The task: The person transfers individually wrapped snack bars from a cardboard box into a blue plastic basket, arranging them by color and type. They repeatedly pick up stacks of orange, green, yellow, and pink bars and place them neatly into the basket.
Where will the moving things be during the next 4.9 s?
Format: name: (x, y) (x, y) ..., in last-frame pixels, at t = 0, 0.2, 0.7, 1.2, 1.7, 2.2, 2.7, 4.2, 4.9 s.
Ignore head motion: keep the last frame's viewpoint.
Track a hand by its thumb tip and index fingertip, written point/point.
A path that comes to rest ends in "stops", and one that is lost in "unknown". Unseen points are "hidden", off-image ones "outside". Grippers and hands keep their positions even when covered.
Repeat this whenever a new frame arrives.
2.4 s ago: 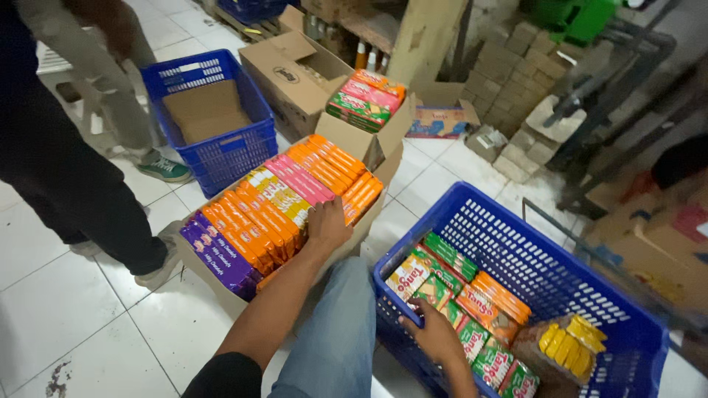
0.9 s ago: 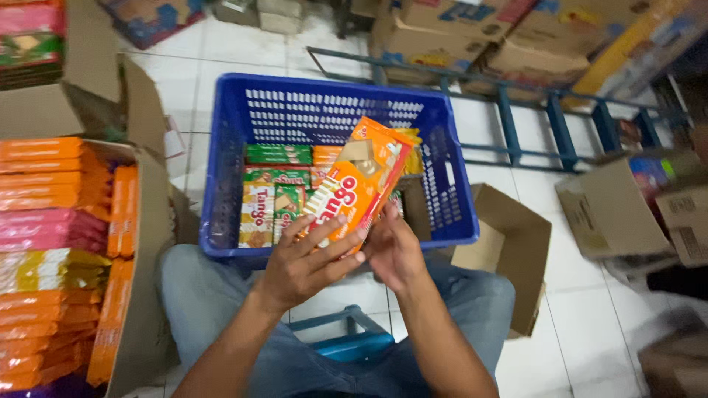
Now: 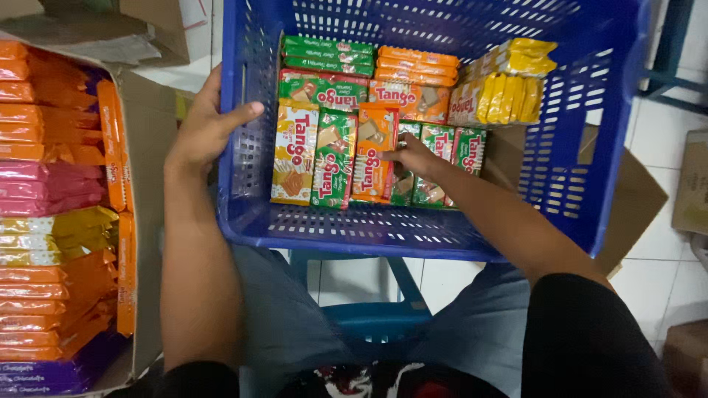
blue plastic basket: (426, 127) (420, 132) (414, 138) (414, 142) (414, 141) (418, 117) stops
stack of orange Tango wafer packs: (375, 153) (370, 161) (369, 166) (369, 166) (368, 165) (370, 134) stops
stack of purple Tango wafer packs: (50, 373) (50, 373) (50, 373) (50, 373) (50, 373) (50, 373) outside (7, 371) outside
left hand: (261, 112)/(247, 68) (262, 111)/(248, 66) (261, 111)/(247, 70) (265, 113)/(251, 72) (251, 106)/(227, 61) (28, 369)/(19, 370) outside outside (26, 397)/outside
right hand: (379, 159)/(390, 150) (375, 168)/(387, 155) (373, 176)/(386, 146) (371, 182)/(389, 148) (387, 175)/(402, 176) (286, 271)/(298, 247) outside outside outside

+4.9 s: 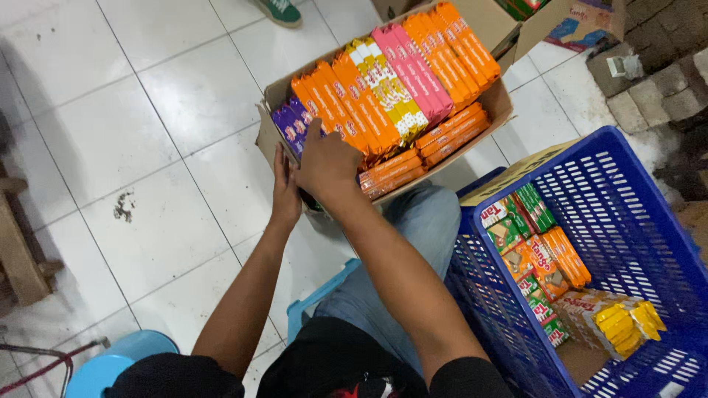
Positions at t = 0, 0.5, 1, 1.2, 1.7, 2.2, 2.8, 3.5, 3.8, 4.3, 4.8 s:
blue plastic basket: (586, 276) (586, 276) (586, 276) (586, 276) (586, 276) (557, 278) (547, 273) (566, 281) (569, 281) (579, 283) (590, 285)
stack of purple Tango wafer packs: (294, 127) (354, 157) (582, 226) (622, 265) (668, 319) (554, 300) (533, 302) (543, 301) (539, 300) (532, 301) (538, 296)
left hand: (293, 165)/(278, 145) (303, 196)/(295, 179) (525, 281)/(510, 227) (578, 301)/(567, 260) (665, 329)/(642, 279) (553, 194)/(557, 166) (543, 197)/(558, 174) (543, 198)/(558, 172) (544, 198)/(558, 173) stops
right hand: (296, 171)/(322, 128) (352, 184)/(382, 148) (538, 274)/(614, 250) (547, 330)/(607, 312) (659, 329)/(645, 311) (556, 300)/(563, 310) (523, 308)/(523, 310) (538, 304)/(552, 319) (528, 297)/(549, 277) (519, 302)/(533, 280) (513, 285)/(526, 263)

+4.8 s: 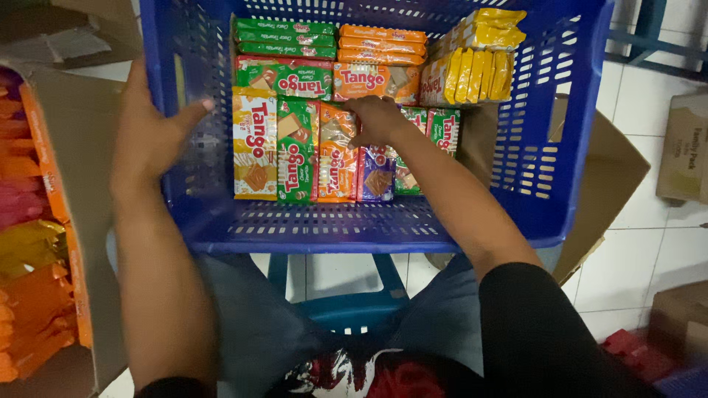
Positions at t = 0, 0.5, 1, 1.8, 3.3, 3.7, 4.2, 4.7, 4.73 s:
stack of orange Tango wafer packs: (31, 337) (31, 337) (31, 337) outside outside outside (70, 287) (384, 154) (385, 144)
left hand: (211, 109)/(168, 53) (203, 103)/(156, 46) (163, 243)/(122, 205) outside outside outside (147, 355)/outside (396, 226)/(333, 128) (399, 214)/(339, 119)
right hand: (353, 154)/(345, 113) (357, 150)/(353, 143) (295, 261)/(296, 234) outside outside outside (150, 390)/(131, 289) (408, 202)/(414, 145) (412, 190)/(416, 136)

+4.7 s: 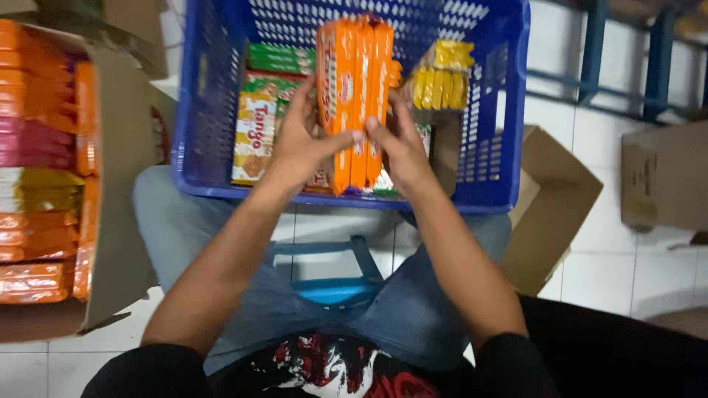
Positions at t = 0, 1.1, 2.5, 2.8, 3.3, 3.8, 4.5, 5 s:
blue plastic basket: (354, 99) (354, 99) (354, 99) (374, 95) (378, 95) (382, 97) (405, 94) (417, 95)
stack of purple Tango wafer packs: (353, 139) (353, 139) (363, 157) (362, 163) (362, 145) stops
stack of orange Tango wafer packs: (354, 102) (393, 139) (390, 161) (390, 161) (392, 159) (388, 156) (394, 152) (394, 152)
left hand: (360, 141)/(319, 77) (347, 165)/(351, 142) (367, 162)/(368, 134) (385, 148)/(379, 122) (402, 173)/(405, 148) (401, 205)/(394, 195) (410, 189)/(433, 158) (414, 194)/(426, 170)
right hand: (371, 125)/(376, 94) (385, 152)/(409, 133) (456, 99)/(446, 96) (498, 92)/(532, 64) (497, 89)/(526, 66) (494, 91)/(526, 72) (501, 93)/(535, 70) (502, 92)/(537, 69)

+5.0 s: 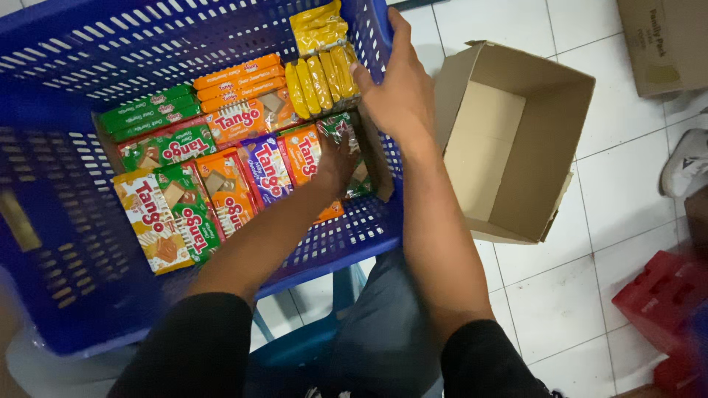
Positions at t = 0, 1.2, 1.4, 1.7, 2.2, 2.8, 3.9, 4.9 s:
blue plastic basket: (210, 160) (225, 160) (224, 160) (224, 162) (190, 170) (192, 162) (163, 200) (163, 200)
left hand: (353, 194)/(359, 158) (373, 165)/(377, 130) (365, 185)/(373, 135) (363, 187)/(373, 134) (362, 189)/(365, 142) (300, 223)/(313, 186) outside outside
right hand: (360, 70)/(393, 16) (355, 81)/(386, 34) (355, 81)/(386, 36) (354, 83)/(385, 32) (360, 88)/(382, 27) (355, 85)/(377, 24) outside outside

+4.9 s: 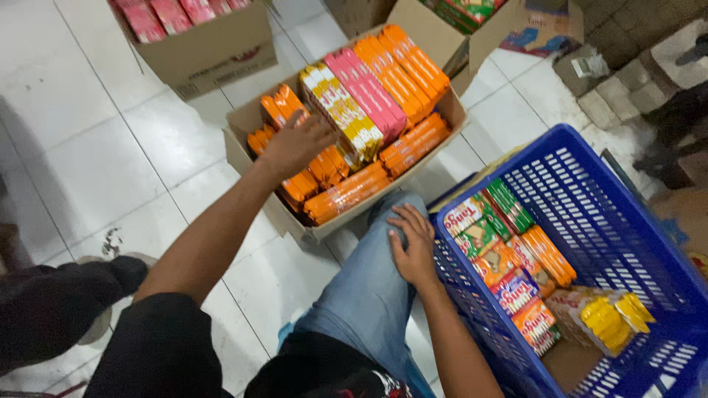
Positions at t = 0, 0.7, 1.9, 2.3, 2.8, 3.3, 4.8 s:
blue plastic basket: (570, 271) (570, 271) (570, 271) (570, 271) (550, 276) (540, 274) (569, 316)
stack of orange Tango wafer packs: (302, 133) (343, 131) (671, 368) (636, 362) (561, 369) (536, 355) (535, 357)
left hand: (304, 158)/(333, 142) (337, 164)/(351, 164) (707, 372)/(680, 336) (666, 354)/(637, 292) (511, 339)/(508, 320) (504, 337)/(507, 318) (511, 365)/(540, 379)
right hand: (392, 236)/(387, 226) (392, 246)/(389, 232) outside (658, 374)/(676, 373) (568, 366)/(566, 379) (549, 365)/(542, 374) outside/(671, 395)

